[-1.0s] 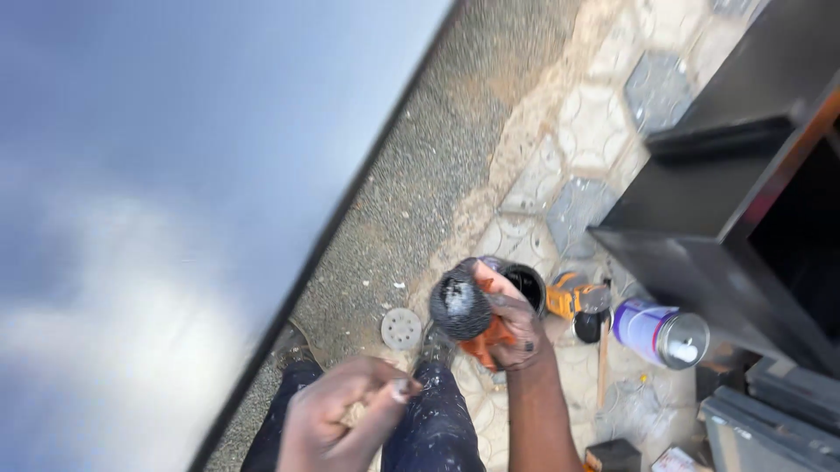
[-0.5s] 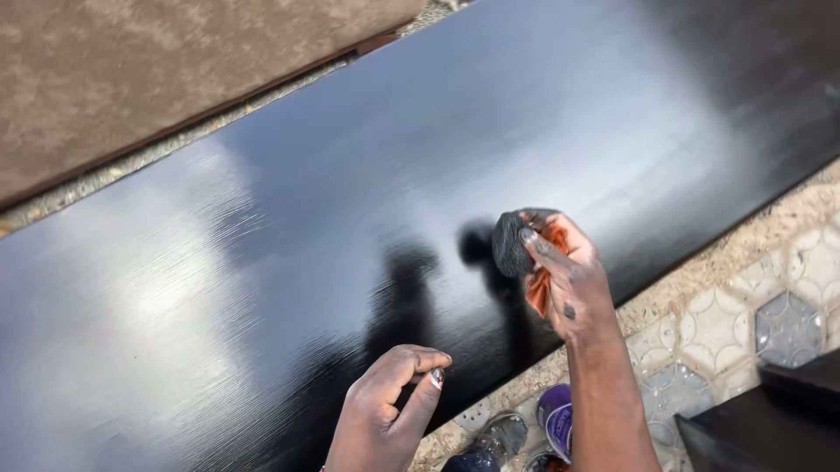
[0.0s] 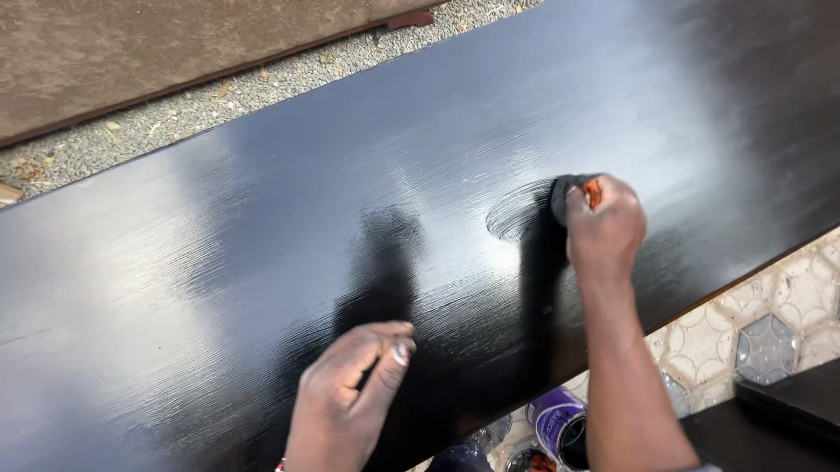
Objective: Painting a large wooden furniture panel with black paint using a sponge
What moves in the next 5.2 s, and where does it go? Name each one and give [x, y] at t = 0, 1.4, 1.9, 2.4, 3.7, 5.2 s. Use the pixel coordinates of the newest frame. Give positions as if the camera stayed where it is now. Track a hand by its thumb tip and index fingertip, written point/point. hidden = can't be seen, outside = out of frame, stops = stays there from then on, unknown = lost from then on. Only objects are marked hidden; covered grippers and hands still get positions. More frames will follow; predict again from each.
paint-soaked black and orange sponge: [571, 198] [500, 206] [377, 226] [590, 190] [577, 458] [541, 444]
left hand: [407, 347]/[411, 357] [379, 239]/[375, 205] [323, 192]/[320, 165] [335, 244]/[348, 227] outside/[622, 466] [533, 463]/[531, 451]
right hand: [541, 205]/[548, 211] [526, 226]/[518, 222] [405, 215]/[401, 217] [589, 211]/[593, 204] [567, 450]/[582, 447] [543, 444]/[549, 438]

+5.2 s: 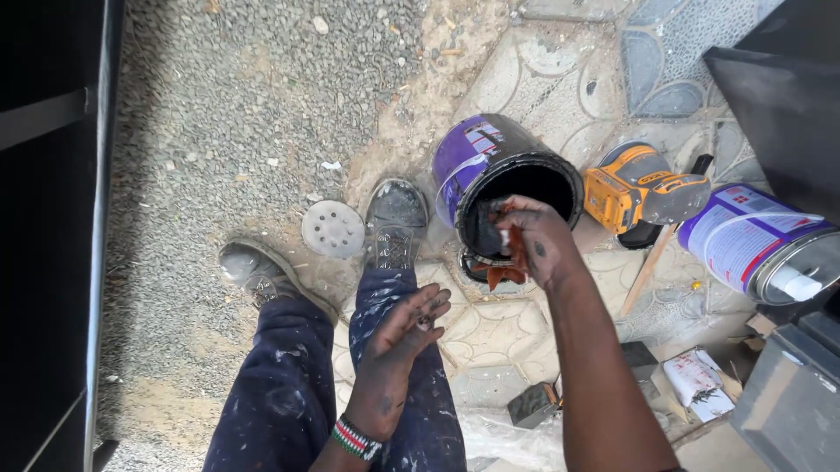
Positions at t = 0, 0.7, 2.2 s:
paint-soaked black and orange sponge: [495, 229] [519, 235] [509, 216]
left hand: [430, 320]/[440, 284] [417, 308]/[431, 268] [453, 312]/[458, 266]
right hand: [500, 227]/[507, 213] [522, 217]/[529, 216] [522, 207]/[525, 202]

